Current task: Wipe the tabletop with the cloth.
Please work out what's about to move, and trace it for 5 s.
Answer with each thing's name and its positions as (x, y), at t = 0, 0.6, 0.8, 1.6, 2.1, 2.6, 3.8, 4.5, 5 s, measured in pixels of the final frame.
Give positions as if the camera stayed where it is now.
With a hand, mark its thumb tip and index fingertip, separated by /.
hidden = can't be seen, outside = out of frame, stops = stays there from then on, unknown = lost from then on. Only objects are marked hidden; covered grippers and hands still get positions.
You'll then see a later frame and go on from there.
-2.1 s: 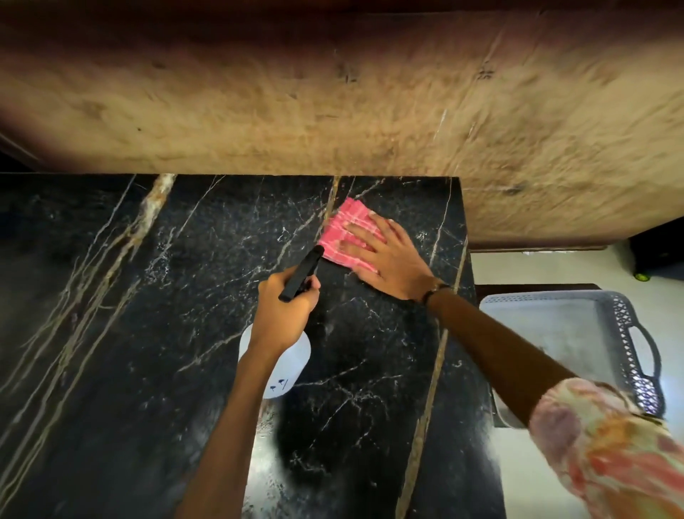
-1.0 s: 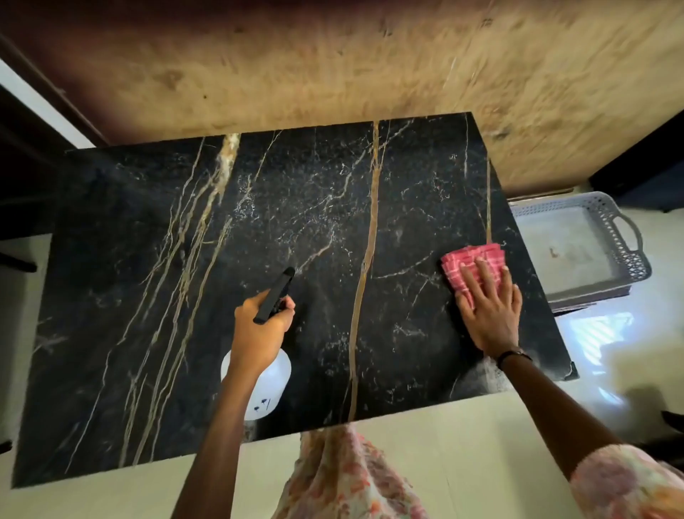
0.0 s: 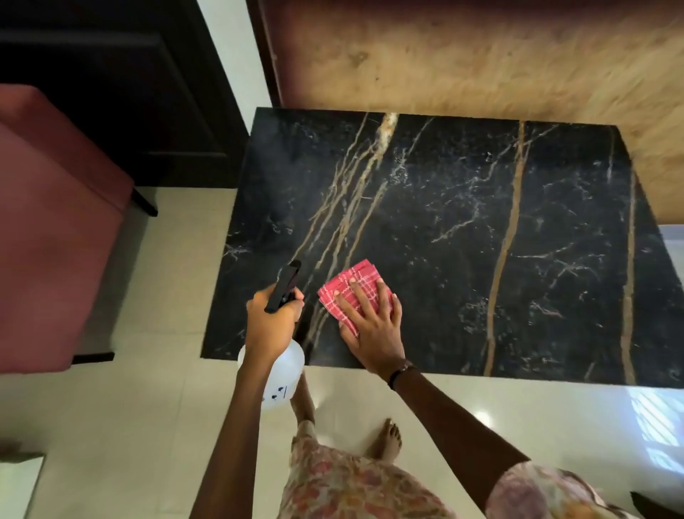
white spray bottle with black trigger: (276, 357) (196, 254) (194, 235) (214, 171) (238, 173) (344, 171) (606, 236) outside outside
red checked cloth: (354, 293) (281, 154) (261, 202) (275, 108) (301, 111) (388, 116) (637, 193) (633, 163) (640, 170)
left hand: (296, 298)/(304, 298) (221, 211)/(224, 213) (216, 196)/(219, 198) (234, 135)/(240, 136) (260, 141)/(265, 141) (354, 143)/(361, 137) (608, 202)/(615, 195) (683, 216)/outside outside
right hand: (343, 326)/(342, 299) (267, 176)/(270, 157) (253, 228)/(248, 212) (258, 120)/(267, 103) (287, 115)/(299, 100) (374, 123)/(383, 105) (615, 209)/(628, 188) (626, 176)/(633, 158) (641, 182)/(640, 165)

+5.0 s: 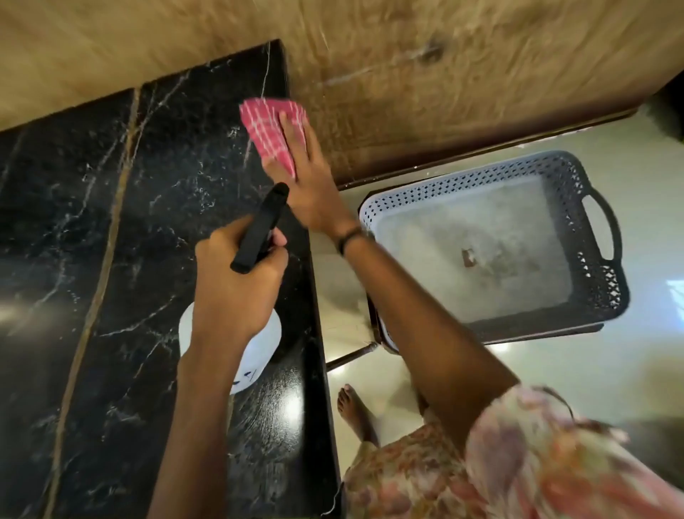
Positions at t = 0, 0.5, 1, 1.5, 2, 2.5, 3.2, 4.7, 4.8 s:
white spray bottle with black trigger: (236, 321) (236, 341) (218, 428) outside outside outside outside outside outside
red checked cloth: (275, 132) (285, 201) (287, 232) (314, 493) (316, 479) outside (311, 482) (31, 492) (72, 487)
left hand: (279, 245)/(286, 245) (289, 265)/(292, 274) (276, 350)/(280, 356) (276, 459)/(279, 463) outside outside outside outside outside
right hand: (270, 158)/(288, 116) (284, 228)/(296, 180) (285, 263)/(302, 216) outside/(321, 469) (315, 512)/(324, 455) outside/(342, 499) (324, 481)/(276, 517) (79, 497)/outside (115, 489)/(46, 517)

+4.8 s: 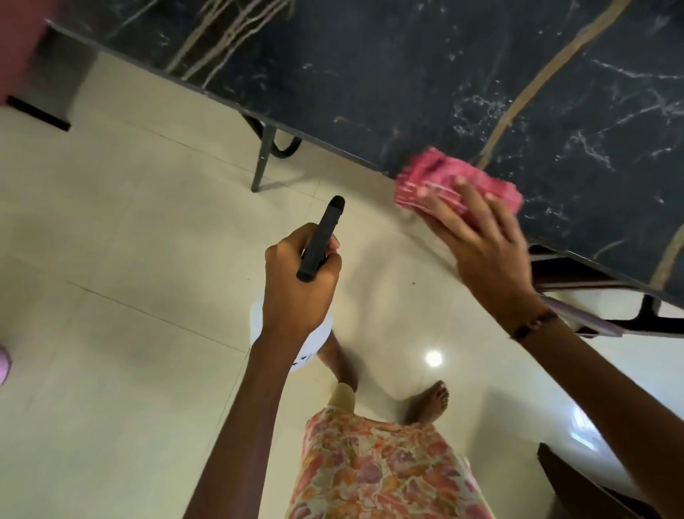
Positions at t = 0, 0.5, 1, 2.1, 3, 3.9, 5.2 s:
white spray bottle with black trigger: (296, 312) (214, 295) (128, 250) outside outside outside outside
red checked cloth: (456, 189) (232, 86) (244, 95) (117, 10) outside outside outside
left hand: (333, 249)/(333, 255) (240, 234)/(250, 230) (152, 181)/(156, 171) outside outside outside outside
right hand: (465, 223)/(416, 200) (265, 148)/(194, 104) (265, 144)/(209, 102) (110, 31)/outside outside outside outside

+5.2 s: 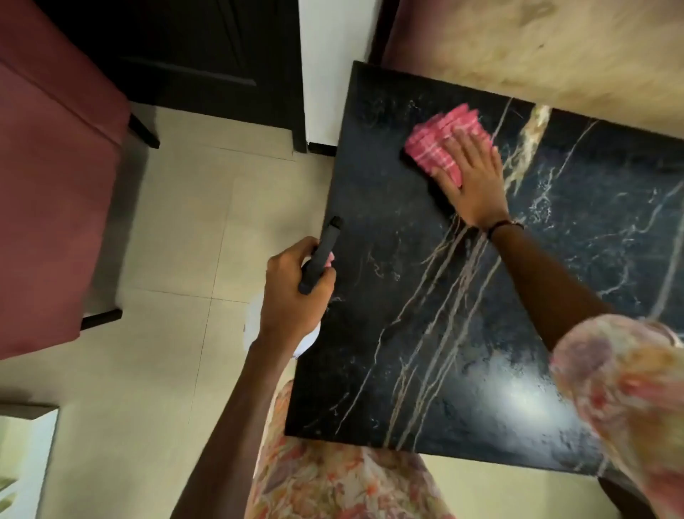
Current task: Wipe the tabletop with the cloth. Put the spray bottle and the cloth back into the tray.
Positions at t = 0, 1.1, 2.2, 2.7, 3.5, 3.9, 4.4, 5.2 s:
white spray bottle with black trigger: (289, 310) (313, 481) (304, 445) (446, 474) outside outside outside outside
red checked cloth: (448, 144) (473, 365) (388, 391) (389, 411) (389, 411) hidden hidden hidden
left hand: (332, 259)/(333, 262) (348, 437)/(357, 434) (339, 425)/(346, 421) (546, 495)/(546, 468) outside outside outside outside
right hand: (437, 172)/(446, 141) (451, 402)/(460, 364) (355, 442)/(375, 387) outside/(489, 441) outside outside outside outside

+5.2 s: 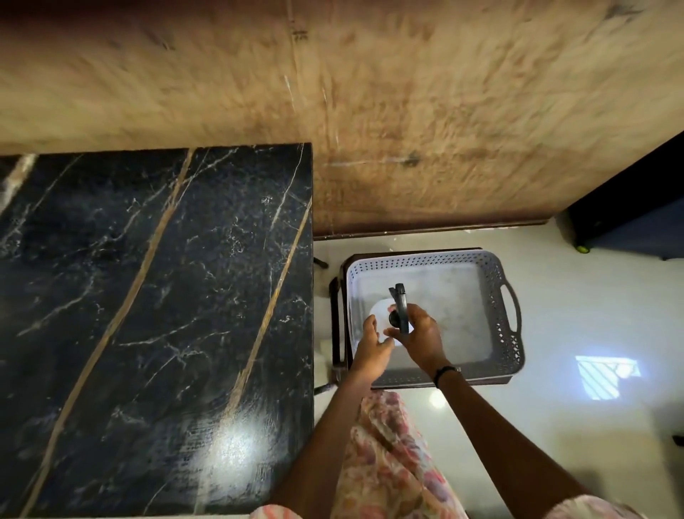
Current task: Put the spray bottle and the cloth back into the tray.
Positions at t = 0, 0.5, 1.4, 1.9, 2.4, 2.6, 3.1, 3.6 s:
red checked cloth: hidden hidden outside outside outside (36, 355) (418, 311) (455, 317)
left hand: (391, 338)/(374, 314) (283, 325)/(275, 286) outside outside outside outside (387, 328)/(379, 303) (426, 367)/(425, 353)
right hand: (387, 335)/(394, 314) (326, 289)/(313, 268) outside outside outside outside/(3, 346) (419, 328)/(426, 295) (462, 326)/(467, 306)

